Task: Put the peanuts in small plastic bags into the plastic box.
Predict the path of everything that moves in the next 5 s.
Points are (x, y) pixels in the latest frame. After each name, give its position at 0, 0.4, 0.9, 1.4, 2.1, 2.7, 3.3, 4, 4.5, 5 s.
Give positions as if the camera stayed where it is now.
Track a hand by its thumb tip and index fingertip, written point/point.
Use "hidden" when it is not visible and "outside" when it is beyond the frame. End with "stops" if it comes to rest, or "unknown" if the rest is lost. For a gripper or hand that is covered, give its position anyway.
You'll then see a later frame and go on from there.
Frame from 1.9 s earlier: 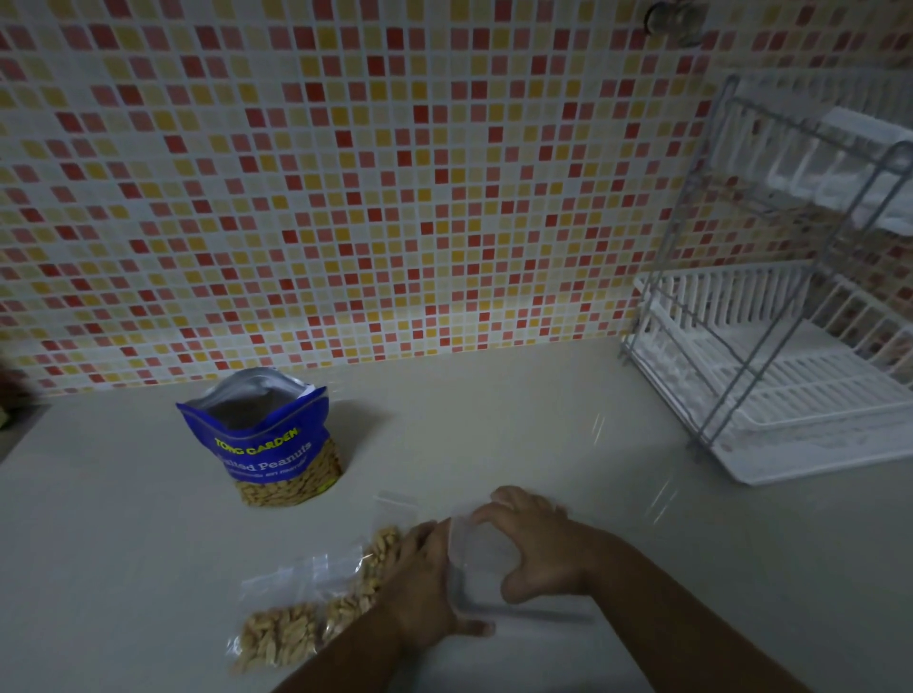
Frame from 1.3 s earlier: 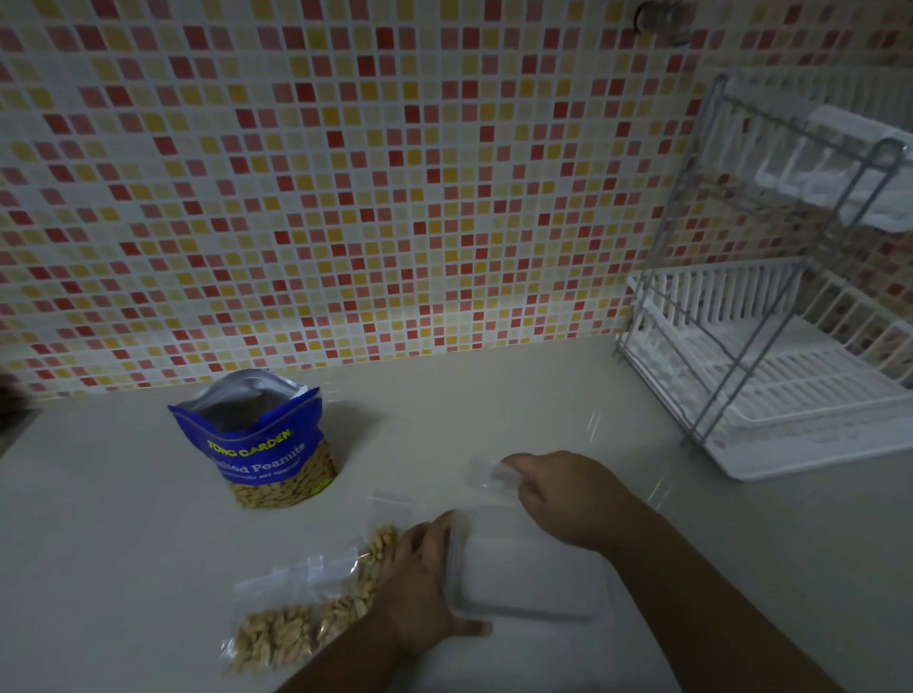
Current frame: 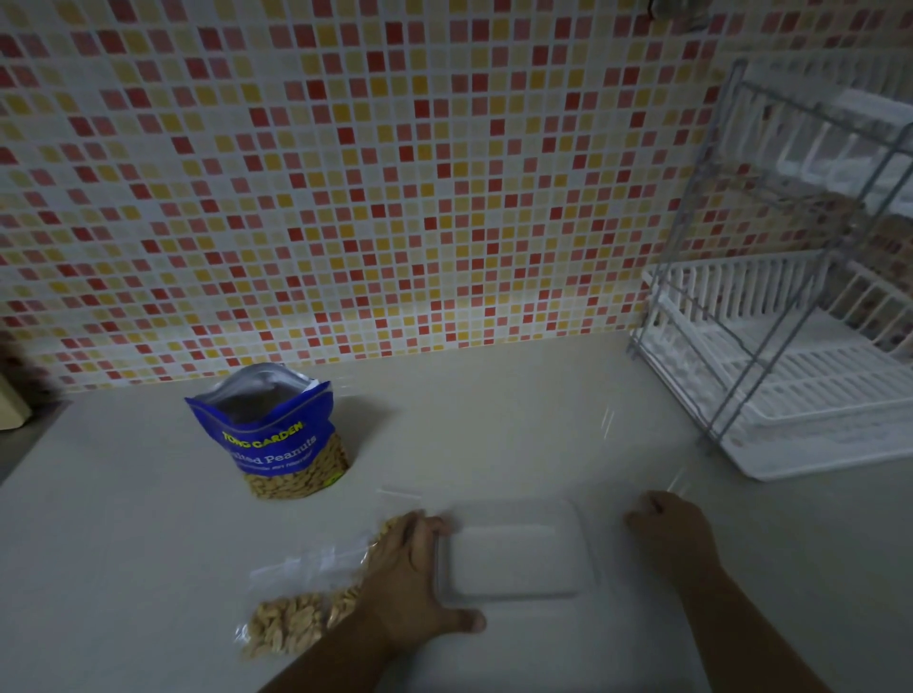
small clear bag of peanuts: (292, 606) (292, 606) (292, 606) (243, 630) (198, 621) (416, 531) (517, 547) (504, 527) (398, 510) (398, 510)
small clear bag of peanuts: (365, 569) (365, 569) (365, 569) (365, 569) (365, 569) (365, 569) (365, 569) (365, 569) (384, 568) (380, 564)
left hand: (487, 618)/(444, 511) (487, 620)/(447, 499) (369, 498)/(376, 499) (267, 573)/(260, 534) (273, 573)/(269, 568) (467, 486)/(461, 485) (474, 519)/(477, 515) (470, 524)/(461, 520) (382, 525)/(370, 509) (362, 552)/(354, 521)
right hand: (628, 518)/(645, 499) (625, 512)/(647, 496) (543, 425)/(551, 413) (310, 548)/(323, 524) (309, 546)/(305, 551) (511, 489)/(497, 492) (534, 563)/(529, 538) (531, 546)/(536, 537) (409, 474)/(415, 464) (388, 494)/(406, 482)

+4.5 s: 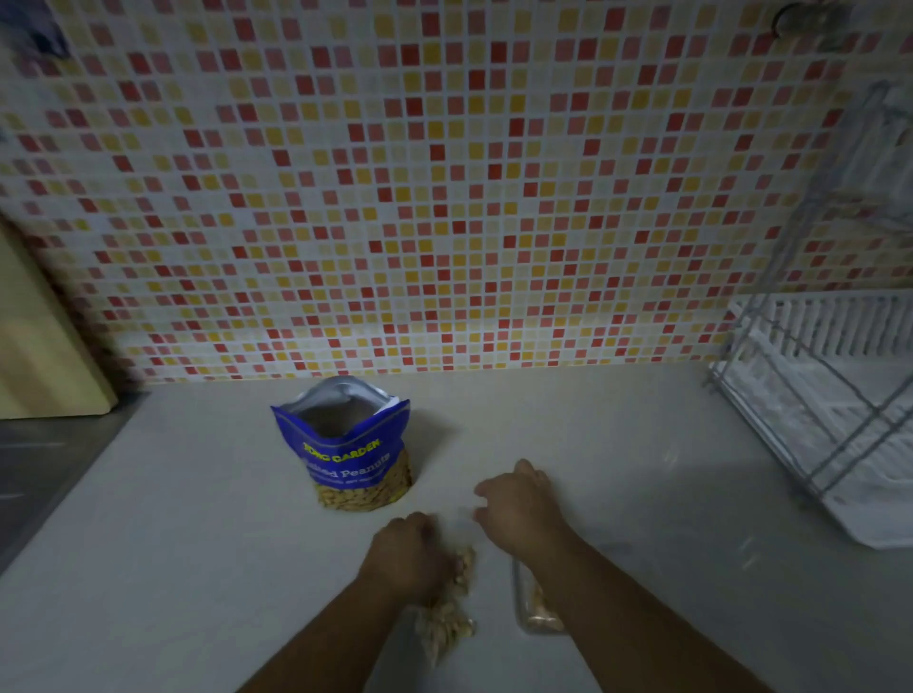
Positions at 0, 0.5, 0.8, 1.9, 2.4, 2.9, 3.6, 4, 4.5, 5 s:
clear plastic box lid: hidden hidden hidden hidden hidden hidden (688, 590) (690, 589) (657, 488) (544, 557)
small clear bag of peanuts: (448, 597) (441, 591) (443, 587) (588, 591) (585, 586) (544, 590) stops
left hand: (445, 551)/(431, 531) (425, 577)/(415, 541) (413, 576)/(412, 573) (545, 545)/(554, 538) (547, 588)/(536, 593) (503, 589)/(496, 594) (644, 533)/(654, 507) (654, 545)/(654, 511) (600, 445)/(611, 447) (466, 558)/(468, 534)
right hand: (475, 500)/(478, 489) (452, 518)/(469, 507) (470, 517)/(466, 510) (593, 550)/(585, 538) (605, 585)/(604, 578) (562, 574)/(571, 581) (737, 603)/(768, 600) (729, 632)/(771, 629) (702, 527)/(709, 532) (580, 614)/(573, 598)

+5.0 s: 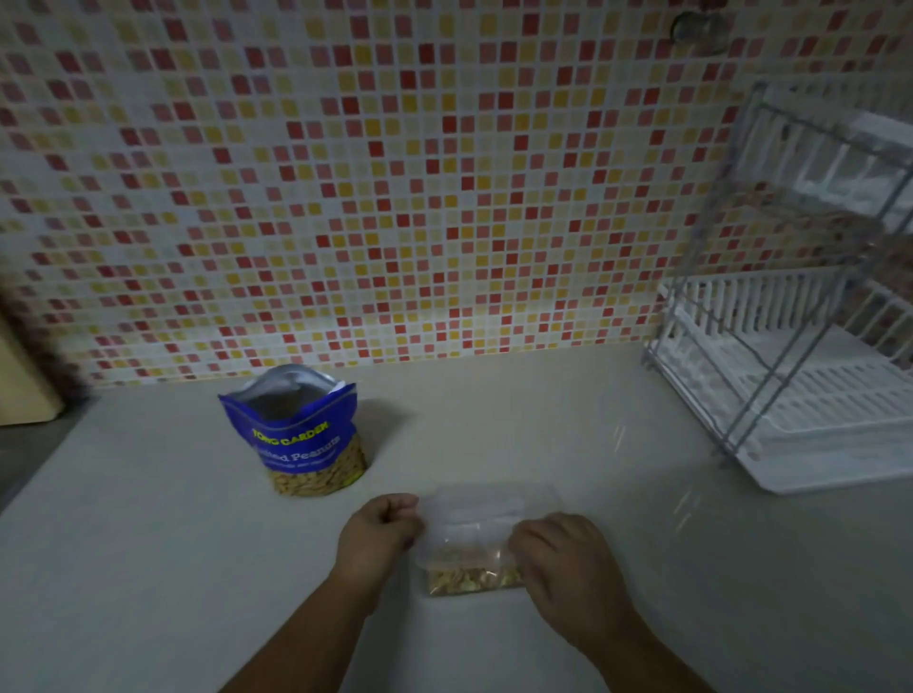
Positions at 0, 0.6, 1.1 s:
clear plastic box lid: (488, 522) (479, 540) (480, 546)
right hand: (521, 570)/(514, 556) (518, 581)/(510, 562) (541, 507)/(524, 482)

